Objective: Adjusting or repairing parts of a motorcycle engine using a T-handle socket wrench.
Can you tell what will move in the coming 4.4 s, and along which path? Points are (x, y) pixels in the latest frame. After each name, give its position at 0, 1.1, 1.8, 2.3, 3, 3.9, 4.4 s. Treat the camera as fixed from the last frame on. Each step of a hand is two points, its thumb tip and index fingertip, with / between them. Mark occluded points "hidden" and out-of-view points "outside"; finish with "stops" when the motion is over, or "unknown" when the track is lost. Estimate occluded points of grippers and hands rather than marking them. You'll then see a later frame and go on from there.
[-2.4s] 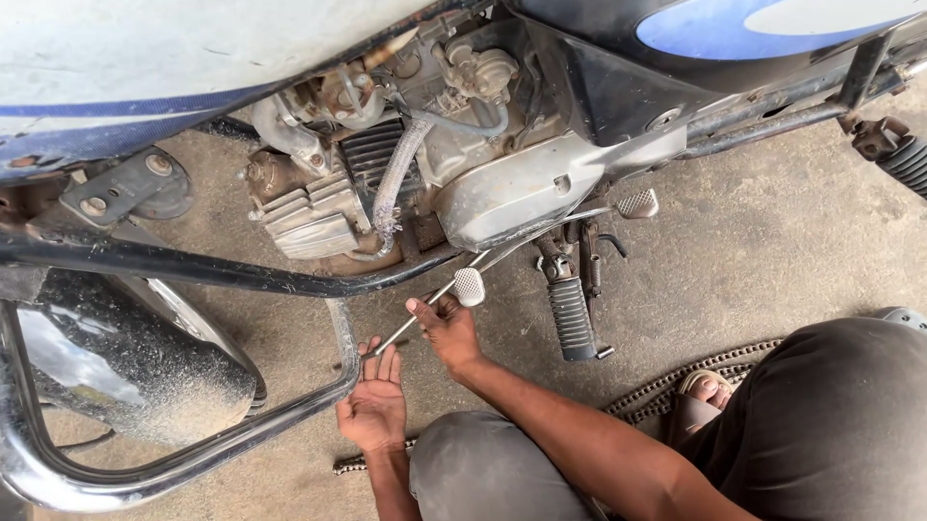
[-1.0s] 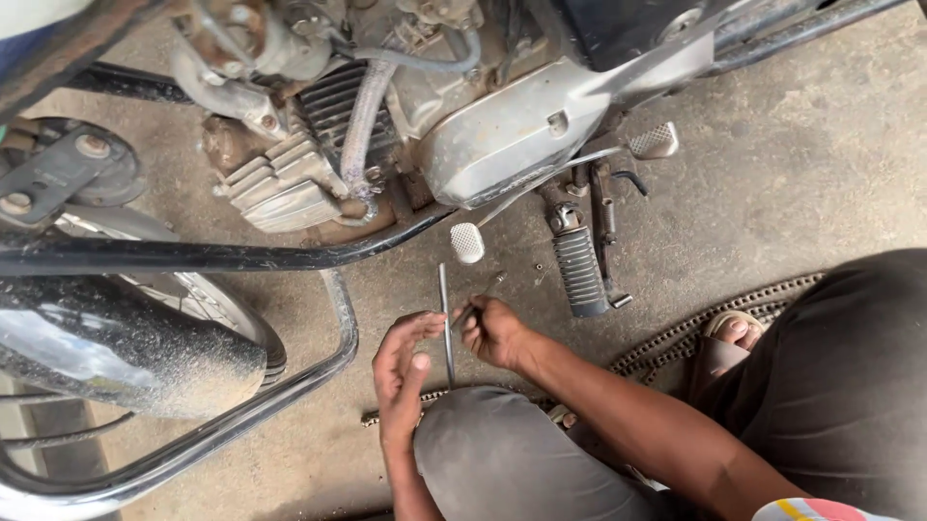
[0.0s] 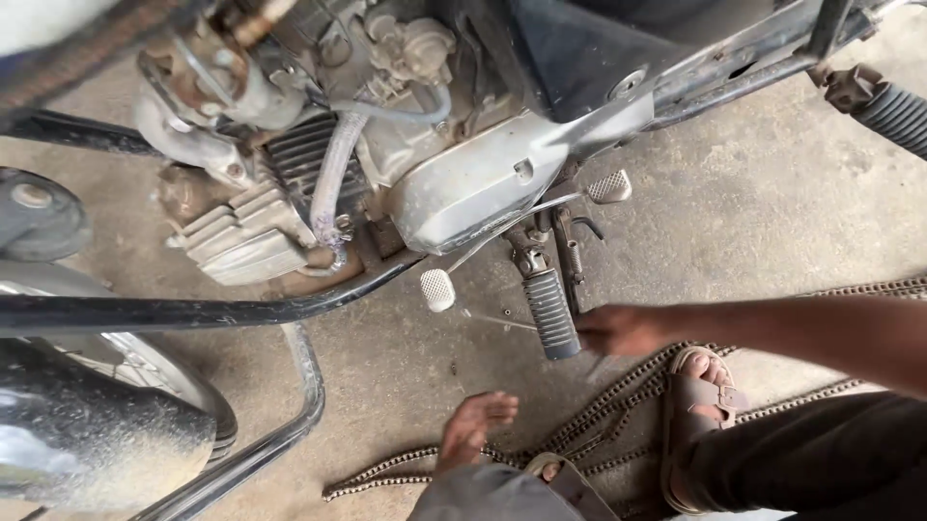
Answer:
T-handle socket wrench: (577, 331) (728, 181) (671, 169) (660, 166) (653, 163) (655, 165) (645, 164)
left hand: (477, 423)/(495, 391) (466, 285)/(427, 325) (459, 287)/(434, 311) (462, 285)/(432, 304) (459, 284)/(429, 311) (462, 307)/(423, 301) (462, 301)/(423, 292)
right hand: (587, 351)/(569, 344) (805, 133)/(777, 169) (742, 119)/(721, 149) (724, 115)/(715, 145) (717, 114)/(697, 137) (752, 120)/(754, 141) (702, 130)/(735, 94)

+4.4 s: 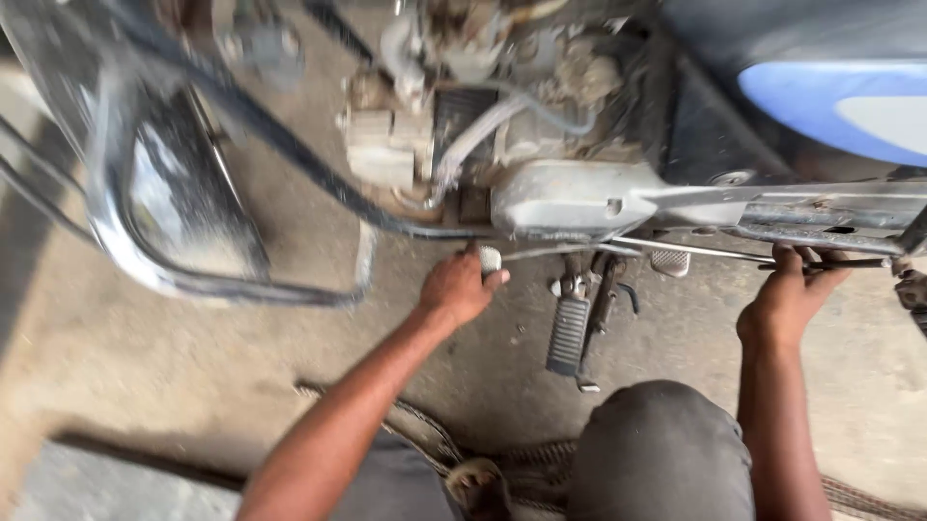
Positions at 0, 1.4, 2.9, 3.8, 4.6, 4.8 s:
T-handle socket wrench: (717, 253) (716, 271) (729, 274) (736, 283) (732, 301) (737, 300)
left hand: (504, 276)/(476, 253) (738, 262)/(749, 262) (740, 260)/(755, 266) (732, 273)/(744, 279) (728, 285)/(739, 290) (733, 284)/(745, 288)
right hand: (784, 249)/(830, 234) (887, 284)/(842, 255) (824, 269)/(811, 271) (804, 273)/(809, 252) (793, 334)/(784, 327) (797, 330)/(787, 326)

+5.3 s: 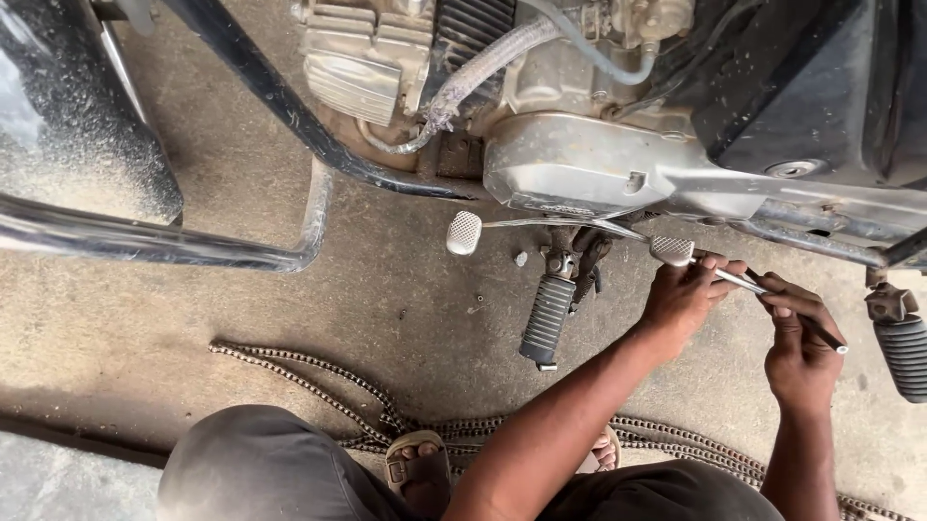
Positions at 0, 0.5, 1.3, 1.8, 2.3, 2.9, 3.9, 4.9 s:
T-handle socket wrench: (713, 271) (707, 254) (708, 252) (709, 260) (726, 269) (712, 274) (667, 301) (654, 263)
left hand: (714, 255)/(726, 261) (706, 244)/(727, 246) (706, 235)/(727, 245) (712, 246)/(730, 262) (726, 262)/(741, 266) (716, 264)/(722, 269) (681, 305)/(688, 299) (611, 242)/(614, 274)
right hand: (778, 303)/(768, 302) (790, 269)/(782, 254) (853, 271)/(797, 247) (799, 290)/(786, 245) (809, 329)/(824, 288) (754, 329)/(800, 278) (721, 315)/(707, 306) (731, 270)/(741, 288)

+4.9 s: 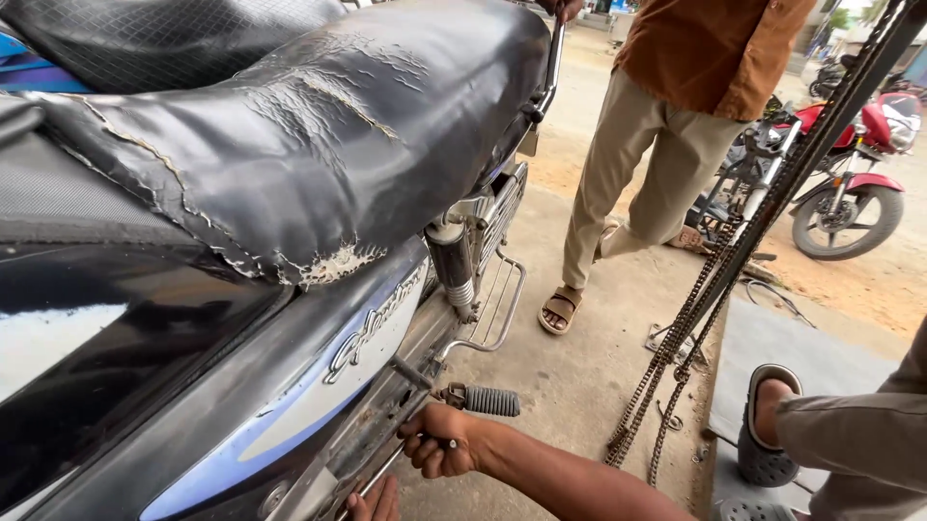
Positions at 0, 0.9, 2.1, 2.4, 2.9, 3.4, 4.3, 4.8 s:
T-handle socket wrench: (382, 470) (383, 407) (388, 423) (391, 421) (392, 420) (390, 468) (372, 406) (386, 401)
left hand: (354, 483)/(389, 484) outside outside outside outside outside outside outside
right hand: (405, 435)/(420, 439) (407, 354)/(412, 373) (429, 395)/(407, 396) (430, 392)/(405, 390) (438, 390)/(430, 393) (422, 451)/(419, 452) (390, 355)/(385, 345) (397, 342)/(406, 346)

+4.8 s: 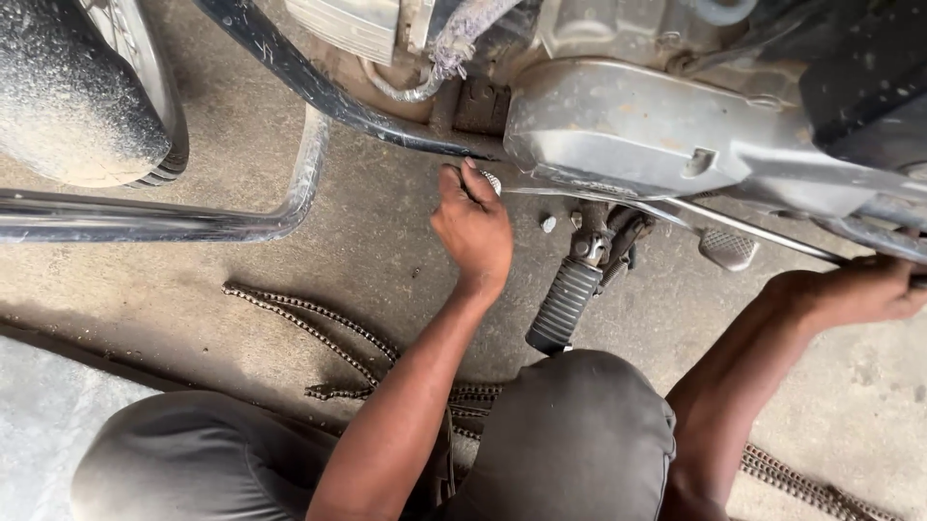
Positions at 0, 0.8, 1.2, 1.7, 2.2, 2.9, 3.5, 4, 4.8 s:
T-handle socket wrench: (775, 239) (779, 235) (788, 233) (785, 255) (777, 253) (814, 233) (808, 243) (800, 242) (797, 245)
left hand: (468, 161)/(479, 180) (468, 160)/(472, 180) (472, 161)/(477, 181) (471, 160)/(476, 179) (476, 162)/(476, 175) (547, 215)/(545, 214) (619, 229)/(565, 196) (623, 237)/(563, 194) (621, 241)/(566, 196)
right hand: (910, 236)/(892, 247) (911, 287)/(878, 257) outside/(925, 233) (926, 325)/(886, 323) (919, 312)/(872, 297) (846, 273)/(856, 266) (848, 272)/(843, 266) (853, 276)/(845, 269) (864, 283)/(855, 278)

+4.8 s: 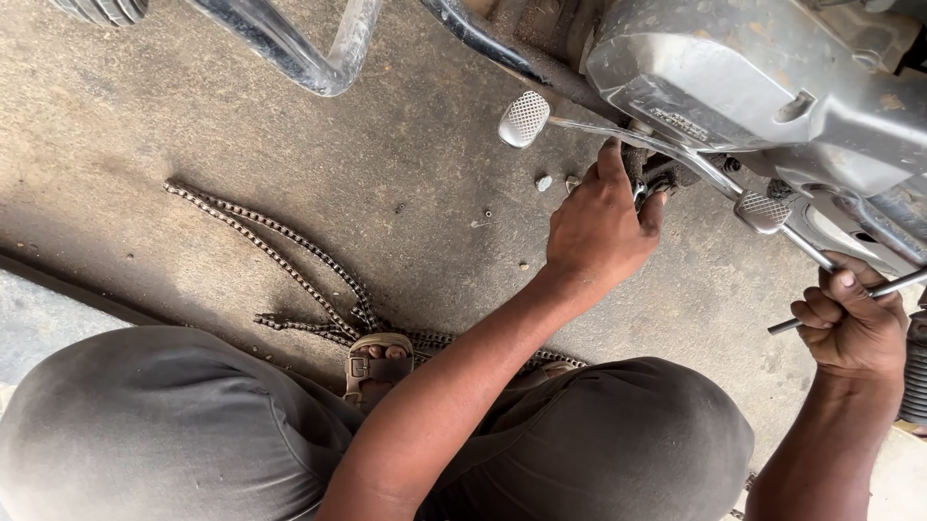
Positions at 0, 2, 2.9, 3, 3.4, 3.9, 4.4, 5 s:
T-handle socket wrench: (789, 233) (790, 241) (785, 216) (784, 224) (752, 213) (763, 222) (769, 227) (756, 219)
left hand: (656, 196)/(604, 143) (664, 208)/(605, 140) (662, 189)/(608, 121) (662, 195)/(611, 130) stops
right hand: (843, 274)/(836, 268) (903, 316)/(898, 287) (854, 220)/(828, 225) (853, 230)/(814, 227) (835, 228)/(806, 235) (883, 302)/(852, 287) (876, 324)/(858, 306) (830, 301)/(845, 301)

